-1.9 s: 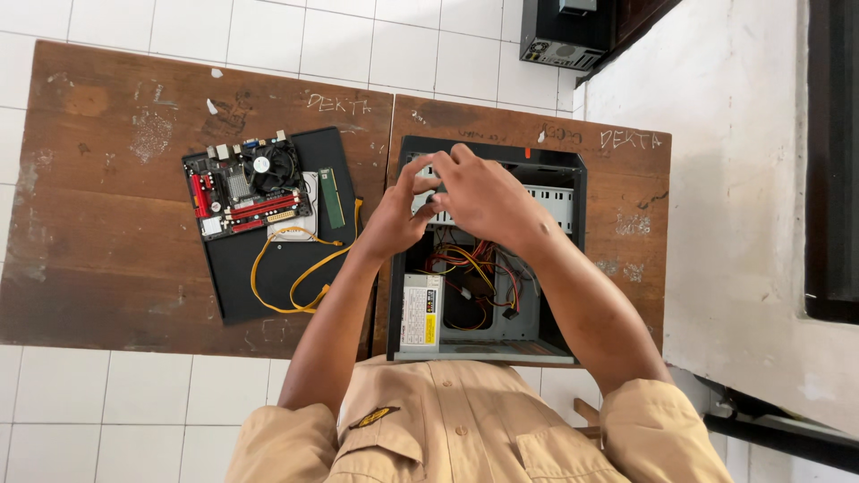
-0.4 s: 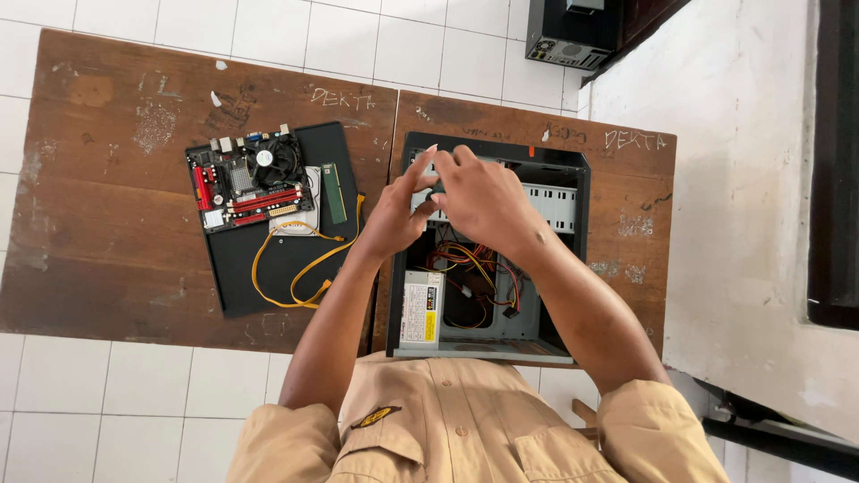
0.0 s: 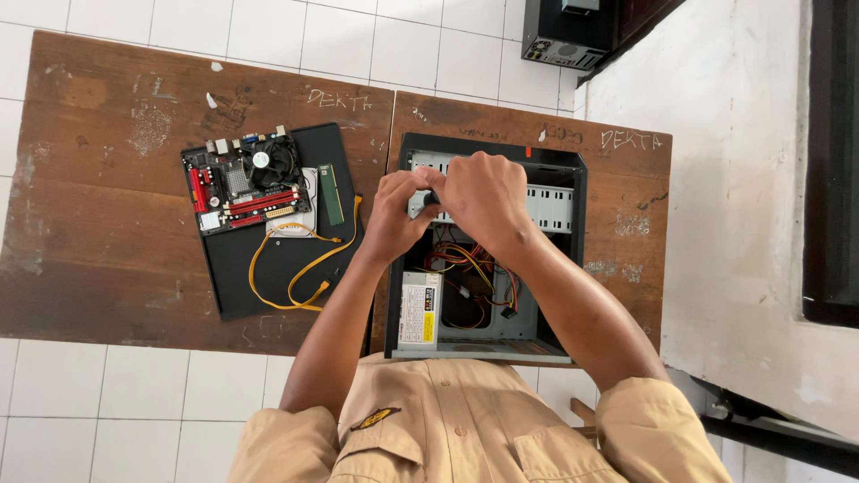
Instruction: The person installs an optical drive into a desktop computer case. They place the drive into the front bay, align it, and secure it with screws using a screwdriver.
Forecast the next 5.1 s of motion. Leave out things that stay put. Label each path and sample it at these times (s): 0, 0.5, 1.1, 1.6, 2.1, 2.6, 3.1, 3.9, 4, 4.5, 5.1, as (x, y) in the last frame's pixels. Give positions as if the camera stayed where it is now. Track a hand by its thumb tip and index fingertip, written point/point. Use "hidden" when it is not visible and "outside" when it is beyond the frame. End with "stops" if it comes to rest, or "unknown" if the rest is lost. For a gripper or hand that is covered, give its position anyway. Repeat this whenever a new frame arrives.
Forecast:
green-handled screwdriver: (431, 197) (436, 183) (432, 193) (429, 201) (433, 183) (457, 176) (594, 192) (610, 259) (606, 262) (520, 305) (476, 317)
small silver screw: hidden hidden hidden hidden hidden hidden hidden hidden hidden (353, 248) (374, 273)
left hand: (440, 207)/(432, 188) (437, 201)/(437, 175) (446, 205)/(437, 174) (450, 205)/(443, 187) (437, 195)/(440, 185) (363, 207)/(366, 187) (320, 286)/(317, 286) (350, 267)/(344, 267) (348, 264)/(343, 267) (358, 256)/(354, 236) (361, 268)/(359, 246)
right hand: (424, 163)/(467, 200) (433, 186)/(453, 175) (427, 175)/(462, 195) (429, 168)/(464, 210) (431, 192)/(447, 176) (458, 180)/(472, 165) (638, 209)/(631, 218) (645, 299)/(634, 279) (640, 303)/(631, 283) (572, 347)/(585, 316) (533, 355)/(548, 333)

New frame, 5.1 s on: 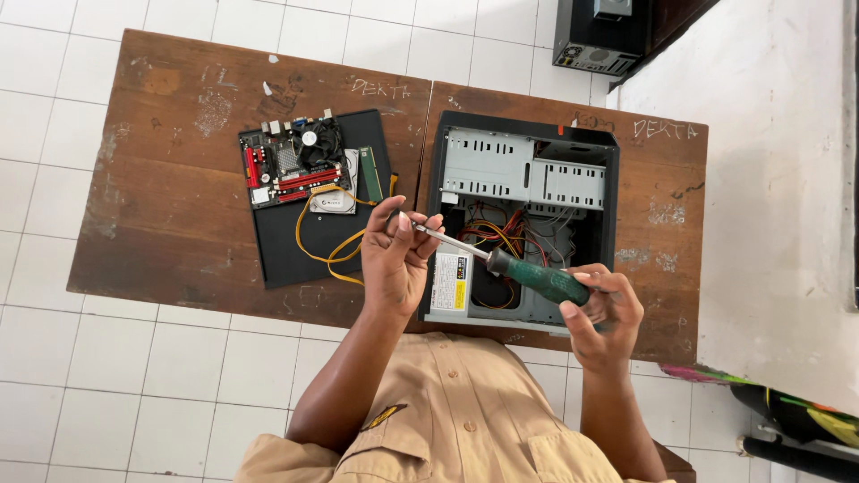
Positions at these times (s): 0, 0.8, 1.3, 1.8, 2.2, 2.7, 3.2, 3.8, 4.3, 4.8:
green-handled screwdriver: (510, 266) (495, 265) (501, 254) (505, 241) (564, 207) (562, 172) (542, 155) (517, 132) (512, 122) (502, 119)
small silver screw: (413, 225) (407, 214) (415, 211) (424, 193) (488, 158) (493, 144) (477, 139) (466, 129) (462, 122) (457, 120)
left hand: (403, 220)/(401, 201) (402, 211)/(395, 189) (408, 213)/(402, 185) (404, 195)/(412, 160) (429, 139)/(409, 103) (454, 110)/(450, 98) (462, 103)/(465, 97) (458, 102)/(464, 97) (453, 105)/(462, 96) (450, 100)/(461, 95)
right hand: (565, 301)/(580, 282) (537, 308)/(551, 303) (543, 286)/(558, 271) (549, 275)/(564, 262) (604, 250)/(624, 234) (602, 202)/(616, 183) (580, 179)/(587, 155) (546, 140)/(544, 121) (535, 128)/(534, 109) (526, 124)/(523, 105)

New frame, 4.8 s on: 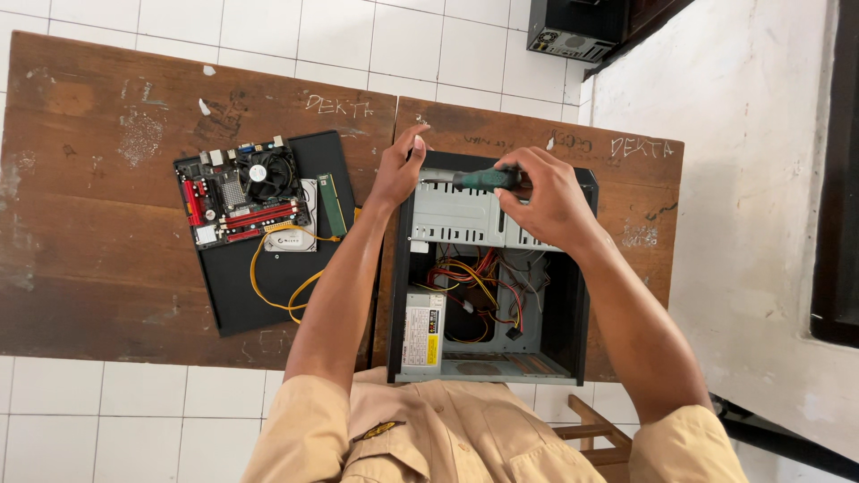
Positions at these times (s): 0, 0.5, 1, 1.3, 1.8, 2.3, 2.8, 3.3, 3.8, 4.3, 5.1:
green-handled screwdriver: (475, 180) (458, 175) (432, 166) (431, 165) (428, 154) (422, 166) (432, 160) (419, 176) (420, 166) (431, 157) (428, 160)
left hand: (416, 139)/(429, 128) (413, 134)/(430, 126) (402, 141)/(415, 124) (453, 174)/(433, 139) (440, 173)/(433, 138) (440, 168)/(433, 157) (439, 174)/(439, 146) (442, 173)/(436, 167) (450, 187)/(428, 135) (435, 174)/(420, 117) (450, 180)/(418, 119)
right hand: (502, 188)/(499, 165) (476, 185)/(470, 158) (419, 142)/(471, 162) (418, 132)/(465, 156) (410, 161)/(448, 145) (445, 145)/(461, 166) (434, 156)/(460, 149) (422, 152)/(459, 163) (419, 159)/(459, 160) (428, 164)/(450, 154) (427, 164)/(455, 158)

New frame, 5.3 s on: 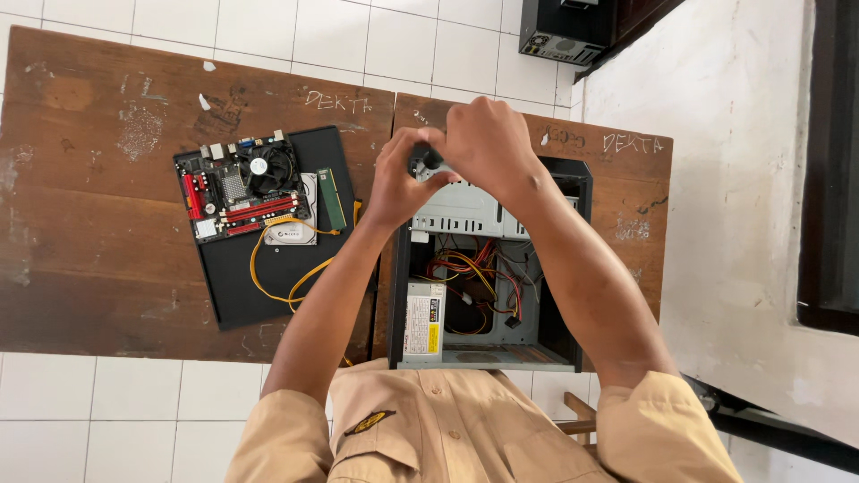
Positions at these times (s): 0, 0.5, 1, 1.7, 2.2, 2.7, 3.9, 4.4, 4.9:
green-handled screwdriver: (427, 157) (431, 151) (426, 155) (436, 157) (439, 143) (435, 154) (429, 157) (426, 159) (435, 148)
left hand: (463, 179)/(437, 139) (448, 161)/(447, 144) (449, 158)/(435, 144) (462, 177)/(441, 128) (448, 160)/(446, 156) (452, 173)/(438, 138) (430, 187)/(428, 148) (446, 166)/(436, 148) (445, 169)/(444, 141)
right hand: (420, 133)/(469, 148) (441, 136)/(453, 133) (428, 117)/(468, 153) (439, 143)/(468, 141) (422, 142)/(450, 127) (437, 142)/(464, 138) (431, 157)/(451, 150) (427, 127)/(467, 158) (435, 153)/(460, 147)

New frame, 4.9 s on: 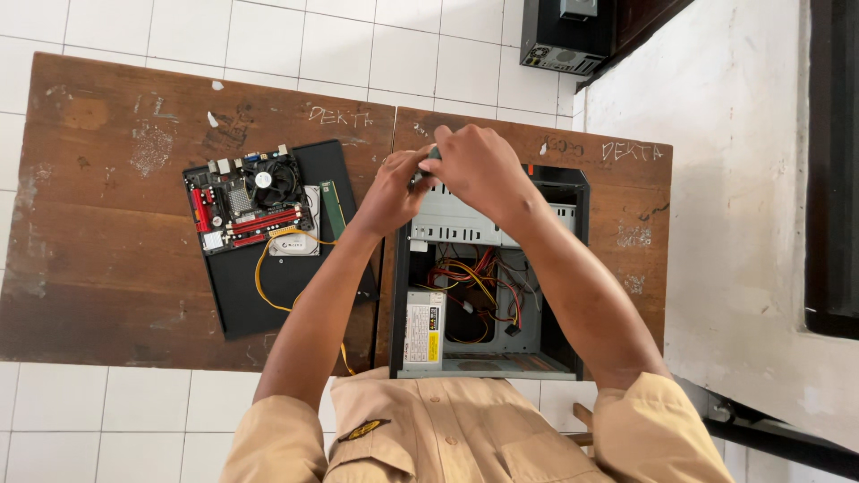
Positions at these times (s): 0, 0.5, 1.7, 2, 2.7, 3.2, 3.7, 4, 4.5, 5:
green-handled screwdriver: (429, 160) (419, 172) (437, 160) (423, 176) (418, 169) (414, 175) (416, 175) (413, 173) (417, 177) (463, 180)
left hand: (441, 179)/(439, 153) (433, 175)/(431, 163) (437, 175)/(440, 160) (440, 173)/(433, 154) (440, 185)/(430, 162) (432, 175)/(426, 168) (433, 179)/(436, 172) (436, 184)/(429, 163) (432, 179)/(436, 171) (422, 173)/(437, 167)
right hand: (429, 164)/(453, 158) (416, 151)/(458, 174) (426, 166)/(449, 155) (427, 157)/(458, 167) (416, 161)/(438, 156) (409, 149)/(447, 164) (416, 164)/(442, 165) (409, 152)/(436, 159) (428, 145)/(445, 160) (424, 142)/(436, 167)

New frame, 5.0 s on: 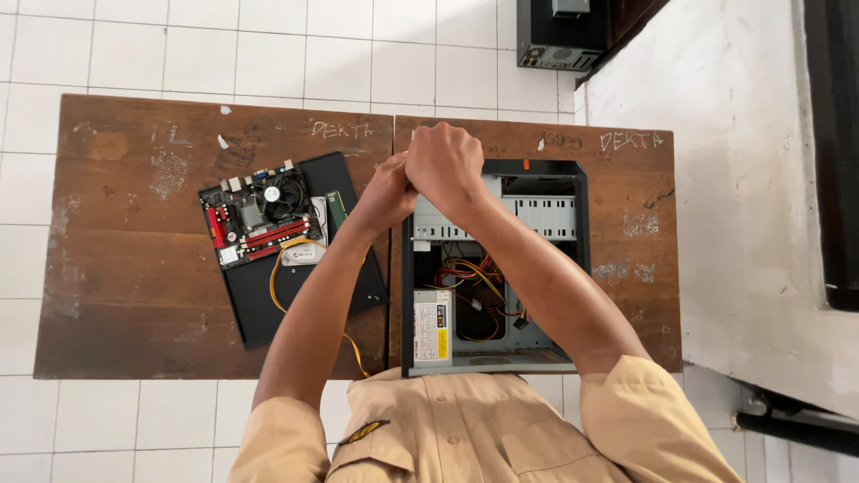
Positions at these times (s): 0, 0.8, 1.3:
green-handled screwdriver: (458, 178) (545, 176) (570, 219)
left hand: (420, 176)/(433, 169) (427, 254)/(429, 200) (429, 254)/(423, 205)
right hand: (419, 145)/(432, 168) (564, 155)/(576, 177) (609, 213)/(602, 222)

